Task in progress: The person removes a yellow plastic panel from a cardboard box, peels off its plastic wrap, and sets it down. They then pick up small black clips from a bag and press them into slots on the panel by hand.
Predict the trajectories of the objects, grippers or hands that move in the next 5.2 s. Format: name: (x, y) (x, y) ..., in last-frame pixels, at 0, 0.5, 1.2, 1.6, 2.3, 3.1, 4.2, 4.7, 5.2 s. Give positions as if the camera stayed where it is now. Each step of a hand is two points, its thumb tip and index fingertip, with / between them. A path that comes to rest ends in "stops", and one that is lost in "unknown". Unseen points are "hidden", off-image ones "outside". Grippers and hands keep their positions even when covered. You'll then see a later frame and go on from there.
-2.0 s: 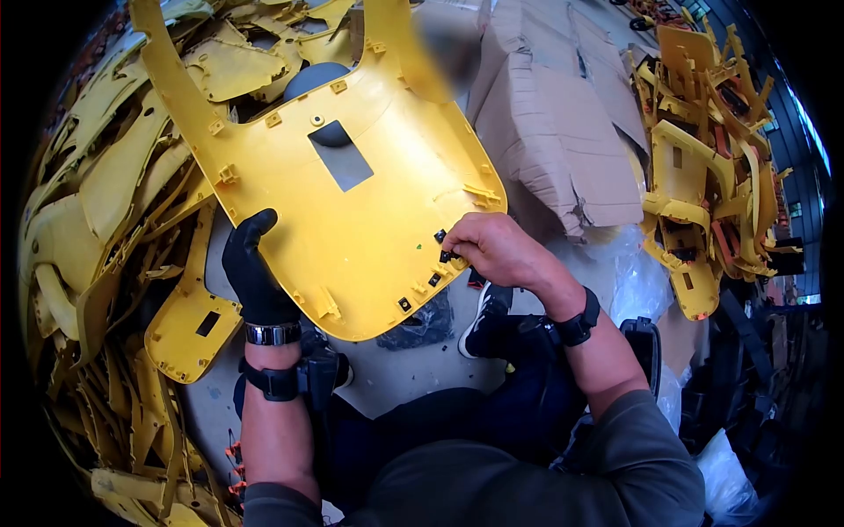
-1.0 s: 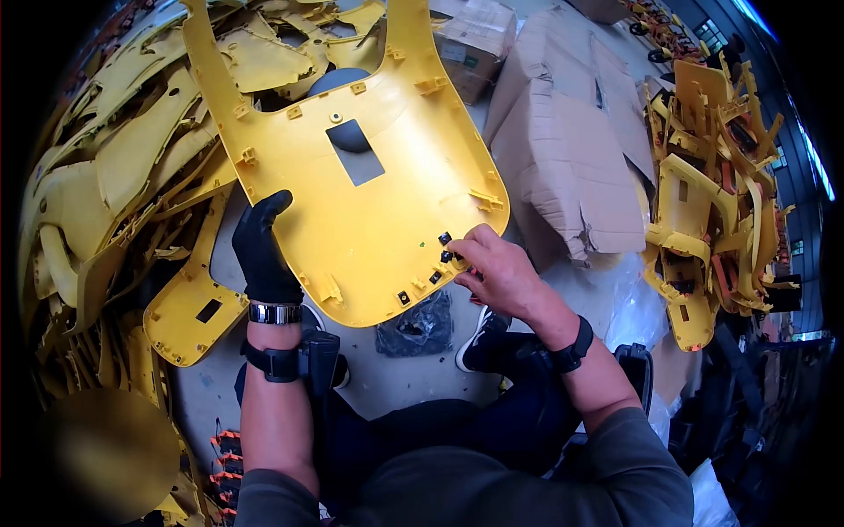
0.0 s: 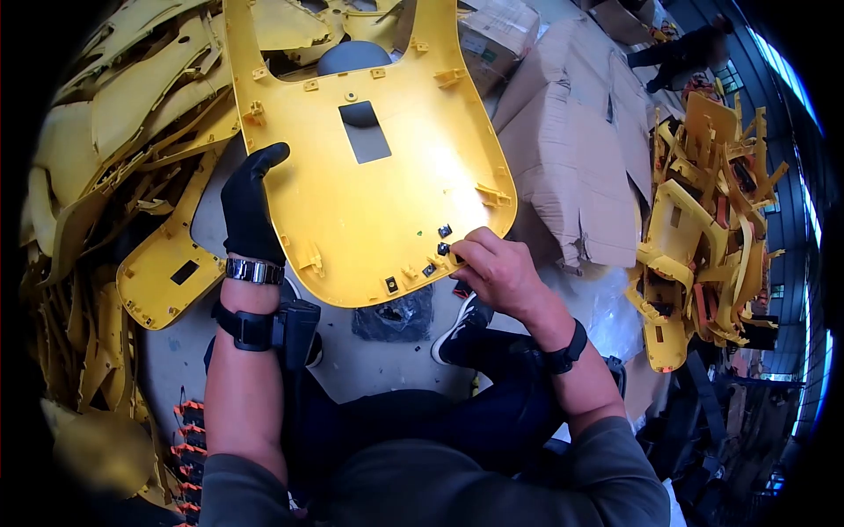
yellow plastic panel: (374, 161) (392, 158) (409, 172) (403, 164) (397, 160) (404, 168) (430, 172) (439, 218) (477, 228)
small black clip: (446, 249) (455, 247) (462, 239) (478, 218) hidden hidden hidden (604, 210) (375, 197)
left hand: (264, 157)/(286, 148) (302, 158)/(307, 147) (323, 168)/(323, 150) (319, 161)/(319, 147) (301, 164)/(318, 158) (296, 173)/(322, 169) (316, 166)/(322, 152) (318, 201)/(319, 182) (359, 273)/(351, 245)
right hand: (462, 274)/(458, 251) (462, 244)/(457, 235) (462, 254)/(466, 238) (480, 223)/(481, 214) (459, 268)/(459, 266) (469, 276)/(468, 269) (526, 214)/(517, 210) (597, 218)/(591, 194) (384, 194)/(375, 193)

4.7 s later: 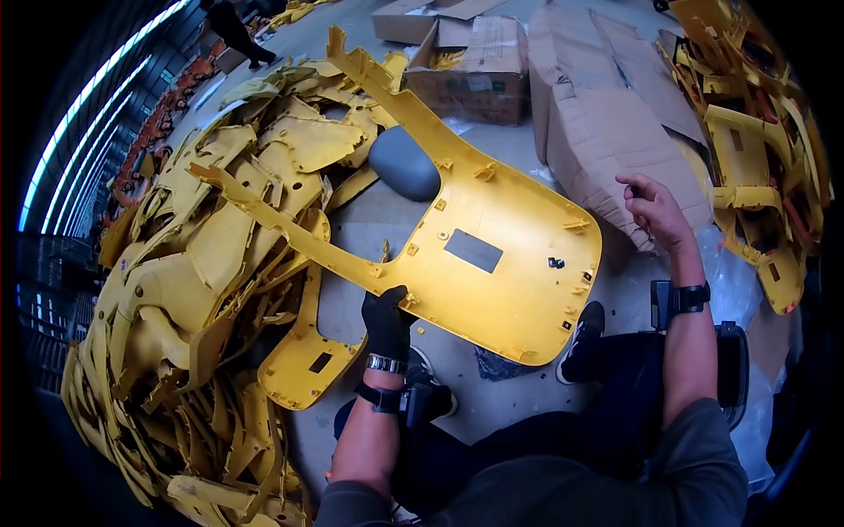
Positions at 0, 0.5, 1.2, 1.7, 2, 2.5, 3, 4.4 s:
yellow plastic panel: (497, 263) (529, 260) (545, 298) (546, 302) (547, 305) (547, 307) (559, 308) (556, 313)
small black clip: (630, 192) (438, 269) (448, 290) stops
small black clip: (559, 263) hidden hidden hidden hidden hidden hidden (614, 334)
left hand: (399, 285)/(397, 271) (445, 328)/(436, 309) (465, 328)/(458, 308) (468, 332)/(460, 313) (470, 333)/(461, 315) (470, 329)/(462, 311) (473, 335)/(470, 317) (471, 325)/(473, 314)
right hand: (627, 203)/(614, 183) (442, 265)/(436, 266) (452, 286)/(448, 287) (448, 288)/(446, 290) (446, 292)/(446, 293) (456, 300)/(453, 296) (458, 300)/(457, 299) (616, 337)/(618, 328)

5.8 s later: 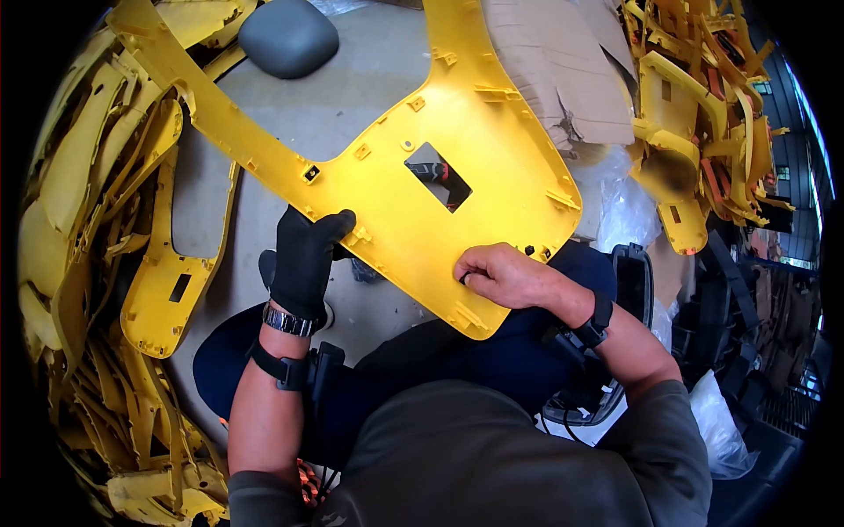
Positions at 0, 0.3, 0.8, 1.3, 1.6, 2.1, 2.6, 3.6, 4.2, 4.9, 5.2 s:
yellow plastic panel: (463, 203) (465, 197) (467, 196) (466, 196) (467, 191) (463, 190) (466, 193) (460, 194) (458, 188) (400, 190) (395, 170)
small black clip: (464, 278) (428, 244) (364, 213) (351, 219) (345, 226) (354, 236) (352, 234) (347, 225) (342, 229) (428, 236) (420, 407)
left hand: (347, 215)/(345, 197) (351, 213)/(348, 190) (349, 211)/(344, 194) (349, 210)/(334, 184) (354, 214)/(335, 179) (350, 216)/(332, 181) (353, 215)/(336, 179) (352, 217)/(337, 184) (346, 214)/(329, 184) (274, 214)/(269, 195) (264, 201)/(260, 186)
right hand: (467, 282)/(460, 277) (438, 250)/(427, 239) (370, 218)/(365, 210) (371, 219)/(359, 208) (369, 221)/(355, 216) (383, 225)/(374, 223) (378, 224)/(367, 224) (373, 222)/(368, 220) (372, 213)/(366, 215) (433, 232)/(426, 229) (487, 199)/(482, 190)

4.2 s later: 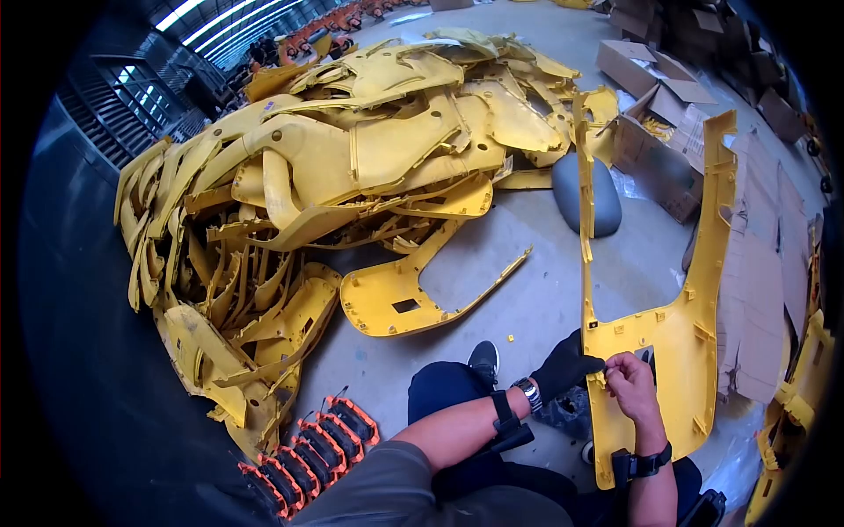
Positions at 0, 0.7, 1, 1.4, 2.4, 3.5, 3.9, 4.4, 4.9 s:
yellow plastic panel: (654, 385) (616, 366) (623, 353) (633, 353) (599, 391) (584, 445) stops
small black clip: (605, 368) (615, 397) (527, 490) stops
small black clip: (684, 419) (684, 419) (684, 419) (680, 405) (734, 474) (660, 496) (638, 502) (634, 502) (631, 496)
left hand: (600, 362)/(598, 338) (561, 332)/(562, 319) (562, 321)/(565, 311) (567, 317)/(571, 312) (532, 311)/(547, 314) (588, 479)/(597, 463) (581, 482)/(587, 480) (585, 475)/(582, 485) (571, 459)/(572, 470)
right hand: (610, 370)/(607, 369) (626, 403)/(622, 400) (665, 400)/(665, 393) (664, 412)/(666, 407) (706, 435)/(705, 427) (613, 475)/(612, 460) (597, 488)/(599, 477) (592, 486)/(596, 474) (593, 481)/(596, 471)

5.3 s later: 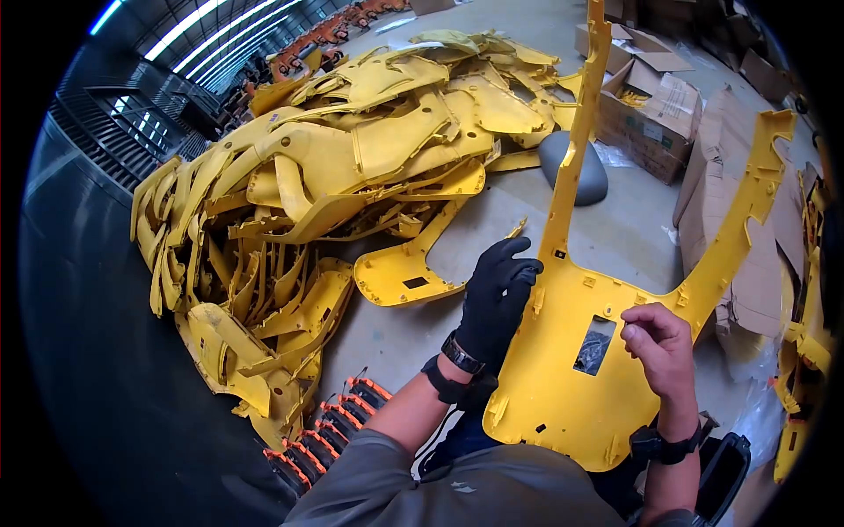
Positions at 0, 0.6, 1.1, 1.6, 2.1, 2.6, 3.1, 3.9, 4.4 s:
small black clip: (625, 324) (599, 292) (595, 280) (592, 279) (591, 278) (583, 273) (587, 274) stops
small black clip: (571, 342) (558, 270) (555, 274) (554, 272) (551, 273) (552, 275) (556, 278) (636, 288) (637, 289)
left hand: (527, 278)/(536, 267) (546, 275)/(554, 266) (547, 277)/(551, 271) (545, 277)/(551, 265) (542, 278)/(550, 265) (542, 279)/(553, 267) (547, 282)/(550, 272) (543, 275)/(537, 233) (540, 280)/(537, 240)
right hand: (627, 333)/(625, 321) (602, 295)/(602, 291) (603, 280)/(603, 282) (602, 276)/(601, 280) (600, 275)/(600, 278) (593, 274)/(587, 265) (564, 280)/(562, 265) (640, 286)/(636, 284) (638, 290)/(636, 289)

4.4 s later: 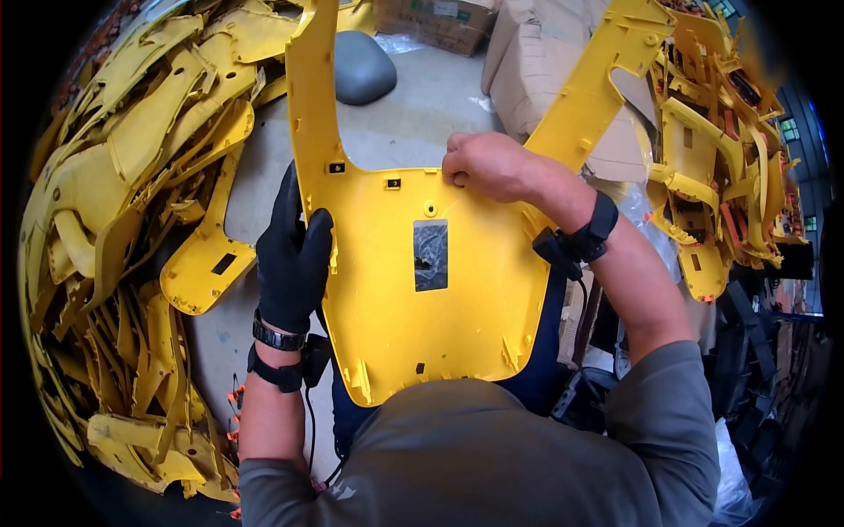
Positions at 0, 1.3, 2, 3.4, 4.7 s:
yellow plastic panel: (431, 290) (427, 288) (408, 305) (443, 278) (512, 275)
small black clip: (460, 178) hidden hidden (476, 184) (476, 188)
left hand: (321, 220)/(298, 171) (322, 220)/(301, 173) (322, 222)/(295, 168) (490, 306)/(485, 255) (456, 186)/(445, 180)
right hand: (461, 178)/(459, 177) (467, 189)/(462, 183) (471, 196)/(468, 192) (537, 208)/(531, 175) (551, 225)/(539, 190)

